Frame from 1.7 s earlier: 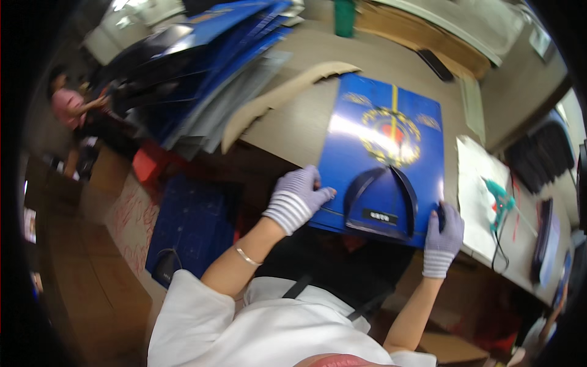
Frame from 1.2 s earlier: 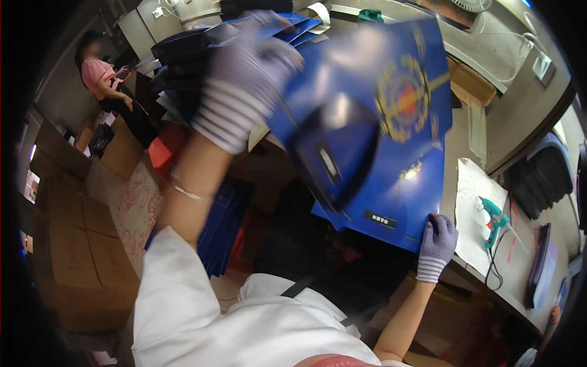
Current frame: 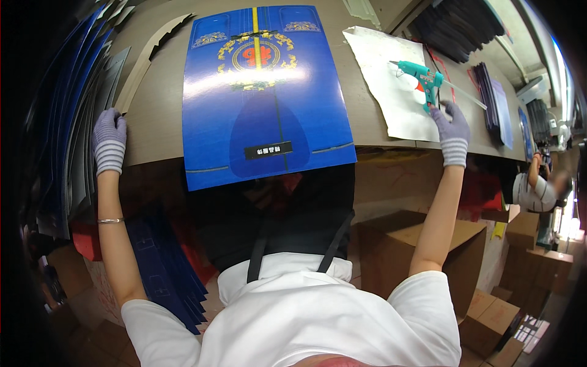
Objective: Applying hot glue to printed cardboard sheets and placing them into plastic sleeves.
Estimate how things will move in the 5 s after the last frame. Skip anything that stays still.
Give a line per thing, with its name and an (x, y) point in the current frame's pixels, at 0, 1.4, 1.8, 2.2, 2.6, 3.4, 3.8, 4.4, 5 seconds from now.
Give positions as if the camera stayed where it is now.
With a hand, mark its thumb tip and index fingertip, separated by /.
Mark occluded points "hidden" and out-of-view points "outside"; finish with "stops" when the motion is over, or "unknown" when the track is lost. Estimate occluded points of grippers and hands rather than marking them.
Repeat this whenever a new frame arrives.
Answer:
navy cardboard collar strip with tan back: (140, 62) (269, 130) (274, 128) (280, 125) (285, 123) (286, 92) (227, 96) (252, 122) (255, 120)
teal hot glue gun: (424, 78) (326, 163) (339, 163) (331, 169) (346, 165) (423, 96) (411, 78) stops
left hand: (121, 123)/(116, 116) (235, 150)/(239, 136) (234, 150)/(240, 134) (234, 150)/(239, 135) (234, 149)/(239, 136) (207, 139)/(214, 130) (171, 148)/(171, 133) (189, 138)/(190, 124) (210, 141)/(205, 113)
right hand: (434, 105)/(444, 104) (307, 174)/(324, 167) (321, 173)/(340, 170) (314, 179)/(337, 177) (327, 177)/(347, 167) (412, 103)/(422, 108) (421, 102)/(430, 112) (333, 161)/(334, 141) (320, 123)/(314, 107)

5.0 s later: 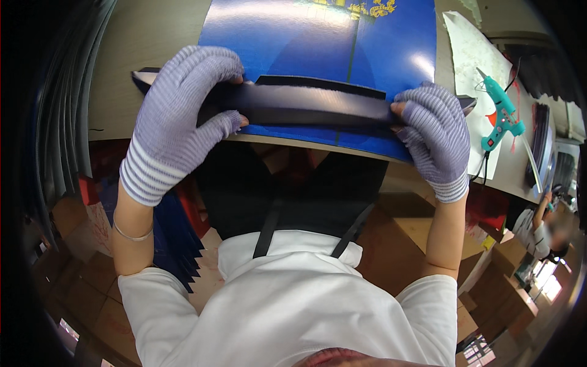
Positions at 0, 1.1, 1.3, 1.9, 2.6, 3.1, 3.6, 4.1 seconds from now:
navy cardboard collar strip with tan back: (316, 103) (316, 136) (317, 136) (315, 135) (316, 133) (311, 132) (307, 131) (319, 159)
left hand: (236, 115)/(235, 74) (233, 137)/(256, 123) (234, 135)/(256, 121) (239, 137)/(264, 118) (243, 136)/(259, 114) (245, 132)/(261, 106) (251, 131)/(265, 114) (242, 155)/(270, 142)
right hand: (397, 127)/(400, 107) (392, 151)/(386, 139) (395, 150)/(386, 139) (395, 151)/(375, 138) (395, 150)/(375, 126) (373, 150)/(352, 127) (367, 144)/(343, 126) (405, 169)/(394, 158)

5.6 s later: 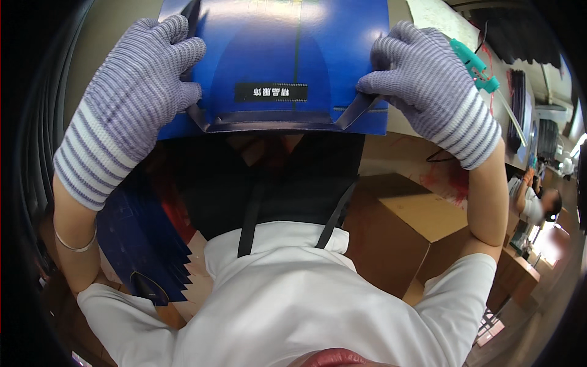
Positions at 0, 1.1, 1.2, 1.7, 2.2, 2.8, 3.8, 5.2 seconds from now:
navy cardboard collar strip with tan back: (273, 122) (292, 90) (303, 89) (300, 95) (279, 122) (274, 130) (251, 137) (261, 125)
teal hot glue gun: (472, 66) (472, 66) (472, 66) (472, 66) (472, 66) (488, 68) (276, 77) (322, 31)
left hand: (182, 85)/(187, 68) (284, 22)/(276, 6) (295, 20)/(284, 5) (297, 19)/(284, 13) (242, 12)/(233, 19) (182, 25)/(185, 23) (172, 38)/(174, 40) (178, 29)/(177, 27)
right hand: (390, 90)/(373, 78) (305, 15)/(314, 13) (304, 10)/(320, 9) (313, 8)/(333, 13) (402, 95)/(395, 82) (471, 69)/(485, 65) (277, 103)/(286, 61) (303, 60)/(327, 46)

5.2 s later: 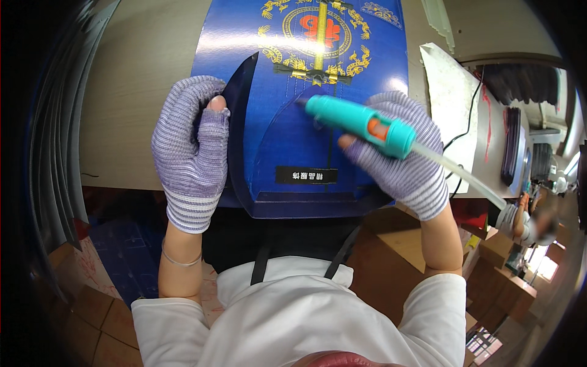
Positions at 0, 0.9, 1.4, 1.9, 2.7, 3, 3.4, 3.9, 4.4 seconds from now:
teal hot glue gun: (360, 124) (376, 114) (379, 101) (375, 110) (400, 125) (388, 129) (422, 126) (413, 118) (407, 120)
left hand: (223, 98)/(220, 92) (221, 103)/(219, 89) (226, 105)/(219, 90) (222, 108)/(211, 96) (230, 119)/(219, 100) (224, 118)/(214, 96) (240, 115)/(225, 88) (277, 115)/(275, 96) (280, 109)/(270, 101)
right hand: (338, 143)/(358, 129) (347, 140)/(370, 136) (353, 129)/(375, 118) (345, 133)/(372, 125) (351, 140)/(357, 111) (339, 145)/(339, 113) (390, 134)/(383, 123) (390, 123)/(387, 118) (387, 125)/(385, 121)

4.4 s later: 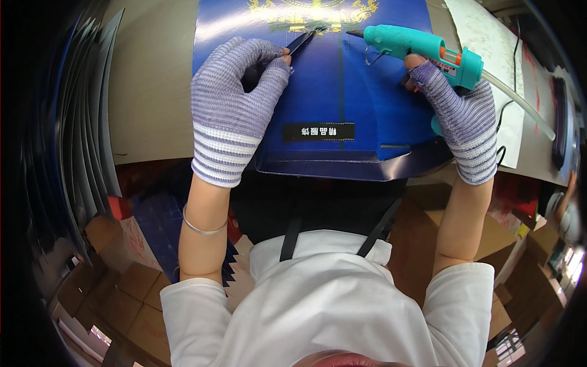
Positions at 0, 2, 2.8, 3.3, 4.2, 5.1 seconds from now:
teal hot glue gun: (424, 53) (391, 24) (444, 94) (452, 121) (455, 128) (397, 21)
left hand: (285, 65)/(276, 60) (291, 64)/(292, 46) (295, 58)/(308, 41) (295, 59)/(304, 44) (286, 56)/(296, 44) (275, 69)/(290, 47)
right hand: (409, 68)/(411, 68) (385, 55)/(399, 41) (426, 118)/(454, 100) (431, 139)/(454, 113) (431, 159)/(445, 122) (380, 61)/(393, 31)

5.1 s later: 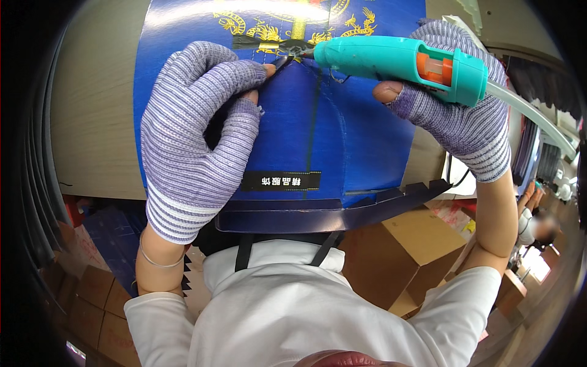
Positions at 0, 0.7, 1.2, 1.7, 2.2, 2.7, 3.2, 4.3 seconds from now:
navy cardboard collar strip with tan back: (283, 217) (290, 218) (290, 217) (284, 212) (277, 198) (283, 206) stops
teal hot glue gun: (402, 66) (496, 160) (491, 168) (513, 147) (498, 121) stops
left hand: (237, 97)/(258, 71) (246, 95)/(259, 69) (241, 95)/(252, 67) (239, 87)/(253, 62) (244, 80)/(255, 59) (248, 78)/(258, 57) (254, 81)/(262, 59) (256, 83)/(266, 62)
right hand: (365, 104)/(386, 66) (486, 180)/(494, 147) (480, 186)/(490, 163) (508, 160)/(502, 150) (491, 154)/(500, 147) (389, 209)/(388, 199) (363, 162)/(389, 130) (331, 87)/(335, 68)

